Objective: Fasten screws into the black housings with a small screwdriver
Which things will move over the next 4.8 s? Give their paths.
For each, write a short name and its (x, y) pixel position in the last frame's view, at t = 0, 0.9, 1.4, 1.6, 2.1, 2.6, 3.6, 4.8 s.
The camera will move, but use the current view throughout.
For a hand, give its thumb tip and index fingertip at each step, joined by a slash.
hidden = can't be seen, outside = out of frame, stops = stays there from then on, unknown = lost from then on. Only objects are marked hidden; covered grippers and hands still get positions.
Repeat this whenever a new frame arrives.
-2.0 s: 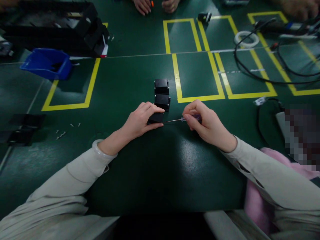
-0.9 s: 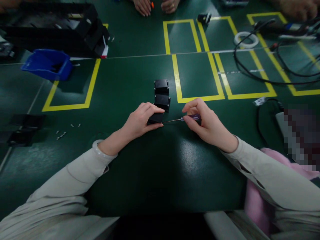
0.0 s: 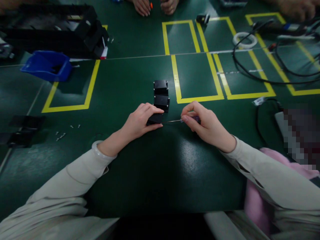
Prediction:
small purple-handled screwdriver: (183, 120) (183, 120) (183, 120) (183, 121) (183, 119) (183, 118) (182, 115) (162, 109)
right hand: (182, 118)/(185, 118) (181, 118)/(184, 119) (182, 119)/(181, 119) (181, 120)/(182, 121) (182, 118)/(184, 120) (183, 117)/(184, 116) (177, 109)/(183, 114) (157, 109)/(159, 109)

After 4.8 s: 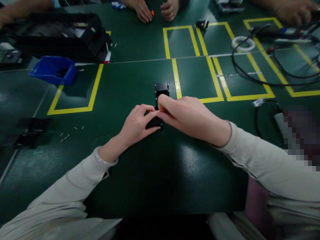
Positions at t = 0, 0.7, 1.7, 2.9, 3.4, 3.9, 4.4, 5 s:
small purple-handled screwdriver: (163, 111) (165, 114) (171, 103) (164, 103) (163, 104) stops
left hand: (158, 125)/(159, 113) (159, 124)/(159, 120) (148, 130)/(149, 129) (148, 133)/(149, 132) (143, 130)/(143, 129) (101, 137)/(99, 135) (68, 138)/(65, 139) (69, 130)/(61, 125)
right hand: (159, 110)/(160, 111) (163, 115)/(163, 116) (170, 96)/(167, 95) (162, 95)/(158, 95) (160, 96)/(161, 98) stops

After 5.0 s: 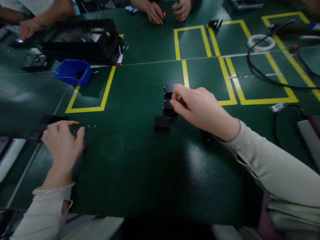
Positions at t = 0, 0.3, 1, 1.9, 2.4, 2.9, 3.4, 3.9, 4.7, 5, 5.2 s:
small purple-handled screwdriver: (175, 109) (175, 107) (185, 110) (191, 111) (195, 112) (195, 114) (195, 113) (195, 115) stops
black housing: (162, 123) (162, 123) (168, 127) (167, 125) (167, 125) (168, 122) (167, 123) stops
left hand: (83, 128)/(77, 123) (141, 129)/(139, 115) (169, 132)/(172, 121) (166, 130)/(173, 118) (166, 130)/(173, 121) (167, 129)/(175, 120) (173, 131)/(173, 121) stops
right hand: (173, 101)/(173, 101) (171, 101)/(172, 102) (183, 106)/(180, 105) (192, 108)/(191, 108) (197, 110)/(198, 108) (195, 111)/(198, 112) (195, 108)/(199, 111) (195, 110)/(199, 115) (195, 111)/(199, 116) (195, 110)/(198, 115) (196, 110)/(198, 112)

